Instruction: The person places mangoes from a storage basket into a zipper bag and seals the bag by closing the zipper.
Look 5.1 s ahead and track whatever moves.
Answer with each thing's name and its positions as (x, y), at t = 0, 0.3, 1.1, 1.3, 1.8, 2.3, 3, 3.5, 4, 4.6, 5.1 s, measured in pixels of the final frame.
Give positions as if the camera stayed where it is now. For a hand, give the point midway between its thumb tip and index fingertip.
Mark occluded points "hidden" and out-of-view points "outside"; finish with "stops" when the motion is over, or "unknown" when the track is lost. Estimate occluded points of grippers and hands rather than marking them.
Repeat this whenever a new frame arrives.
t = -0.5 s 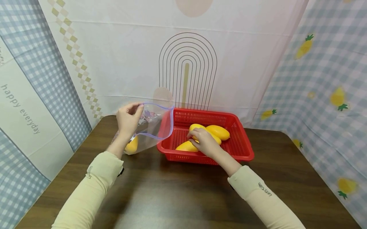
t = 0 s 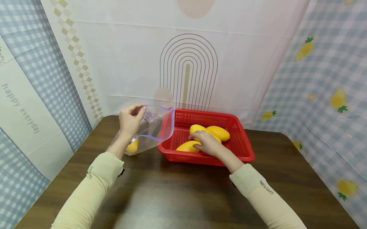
yellow mango: (189, 148) (189, 148) (189, 148) (189, 148) (189, 148) (189, 148) (191, 145) (190, 146) (189, 146) (191, 147) (195, 144)
left hand: (147, 107) (149, 107) (150, 109) (151, 109) stops

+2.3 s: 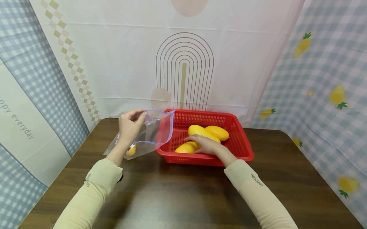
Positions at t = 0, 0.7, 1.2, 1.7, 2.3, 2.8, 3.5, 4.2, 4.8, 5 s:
yellow mango: (188, 149) (187, 149) (186, 150) (185, 150) (188, 150) (192, 147) (193, 145) (195, 146) (197, 143) (197, 144)
right hand: (190, 147) (189, 149) (188, 149) (187, 150) (191, 150) (195, 146) (197, 144) (198, 145) (198, 142) (198, 142)

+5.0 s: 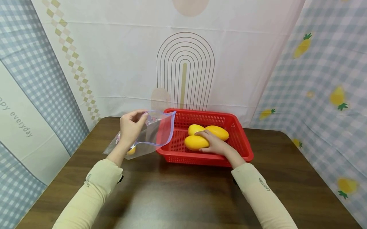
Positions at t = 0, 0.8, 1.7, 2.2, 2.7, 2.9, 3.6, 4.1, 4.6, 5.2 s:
yellow mango: (197, 143) (199, 141) (200, 139) (200, 140) (198, 139) (197, 139) (197, 139) (196, 138) (195, 134) (190, 133)
right hand: (198, 142) (199, 140) (201, 137) (201, 138) (200, 137) (199, 137) (199, 138) (198, 137) (197, 134) (192, 133)

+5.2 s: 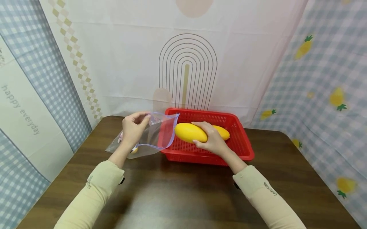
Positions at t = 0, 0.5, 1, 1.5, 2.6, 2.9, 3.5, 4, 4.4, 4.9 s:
yellow mango: (134, 149) (134, 149) (134, 149) (134, 149) (134, 149) (134, 149) (134, 149) (134, 149) (134, 137) (131, 137)
yellow mango: (192, 133) (186, 133) (181, 134) (175, 135) (166, 131) (144, 145) stops
right hand: (194, 133) (190, 133) (183, 136) (178, 135) (173, 128) (175, 131) (182, 127) (177, 131) (175, 128) (177, 133)

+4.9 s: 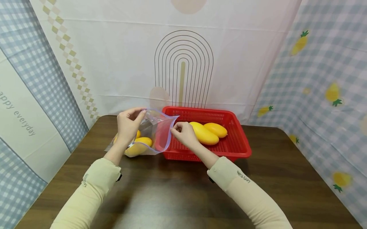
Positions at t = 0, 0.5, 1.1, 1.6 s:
clear zipper bag with purple seal: (144, 133) (145, 134) (144, 134) (137, 126)
yellow mango: (127, 137) (127, 138) (127, 138) (132, 146)
left hand: (147, 110) (148, 111) (148, 111) (126, 93)
right hand: (174, 132) (175, 134) (173, 136) (163, 113)

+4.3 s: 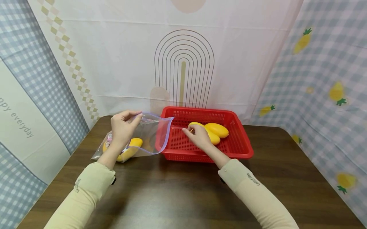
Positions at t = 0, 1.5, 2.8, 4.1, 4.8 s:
right hand: (187, 132) (195, 138) (202, 130) (205, 133) (204, 135)

